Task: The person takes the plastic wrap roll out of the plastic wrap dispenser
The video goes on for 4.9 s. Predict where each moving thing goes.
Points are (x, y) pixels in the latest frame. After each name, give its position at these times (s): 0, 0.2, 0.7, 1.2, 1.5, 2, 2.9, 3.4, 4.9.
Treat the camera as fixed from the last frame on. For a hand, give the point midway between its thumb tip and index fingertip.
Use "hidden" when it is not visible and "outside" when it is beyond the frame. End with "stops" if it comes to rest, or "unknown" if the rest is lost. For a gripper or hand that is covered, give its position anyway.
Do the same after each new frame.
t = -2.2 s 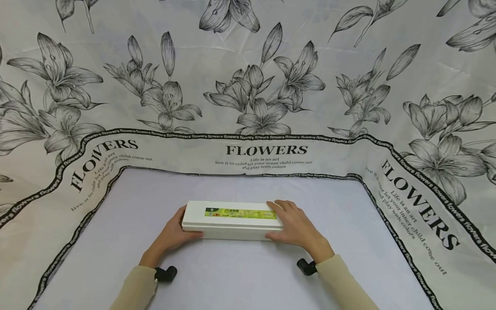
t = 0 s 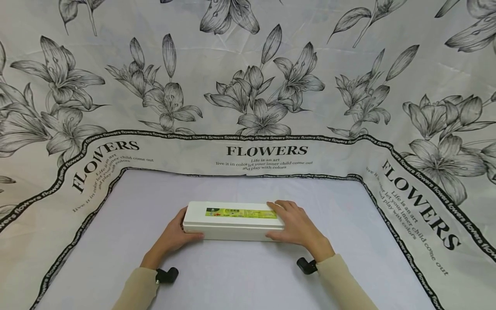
white dispenser lid with yellow-green label: (241, 214) (241, 214) (241, 214) (242, 214) (242, 213) (242, 214) (242, 210) (243, 209) (256, 201)
right hand: (274, 217) (274, 217) (274, 217) (275, 218) (275, 218) (275, 218) (275, 214) (277, 214) (291, 208)

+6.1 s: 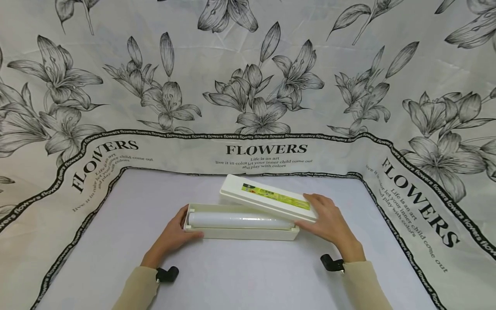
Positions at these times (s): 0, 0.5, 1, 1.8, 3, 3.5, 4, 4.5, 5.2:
white dispenser lid with yellow-green label: (274, 197) (281, 197) (288, 196) (298, 194) (308, 194) (311, 195) (318, 195) (323, 196) (325, 197)
right hand: (307, 207) (313, 208) (320, 209) (328, 207) (338, 208) (340, 208) (347, 209) (352, 211) (352, 212)

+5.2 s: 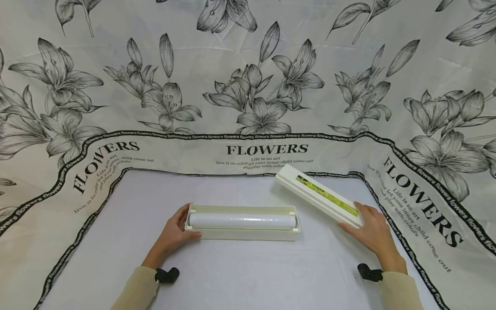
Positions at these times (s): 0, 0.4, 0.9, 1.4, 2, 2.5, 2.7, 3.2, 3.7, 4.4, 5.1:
white dispenser lid with yellow-green label: (326, 197) (328, 198) (332, 200) (336, 199) (341, 200) (343, 202) (344, 202) (347, 205) (351, 207) (353, 209) (356, 210)
right hand: (354, 212) (356, 214) (360, 214) (363, 215) (369, 215) (371, 217) (372, 217) (374, 220) (378, 223) (380, 224) (382, 225)

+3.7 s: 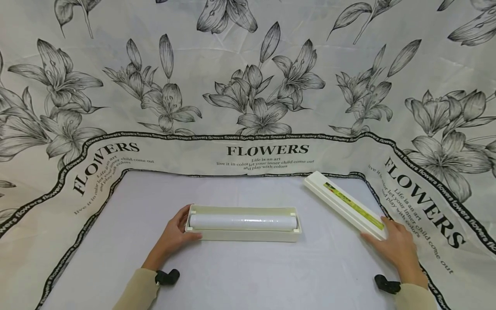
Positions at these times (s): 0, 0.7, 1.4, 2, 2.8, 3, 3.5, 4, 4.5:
right hand: (379, 224) (381, 225) (383, 226) (385, 228) (382, 228) (381, 226) (371, 220) (346, 214) (330, 213)

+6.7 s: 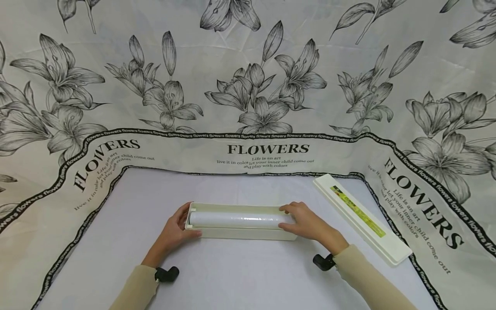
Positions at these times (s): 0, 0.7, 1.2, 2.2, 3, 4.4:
right hand: (287, 217) (285, 218) (285, 219) (285, 218) (282, 219) (277, 224)

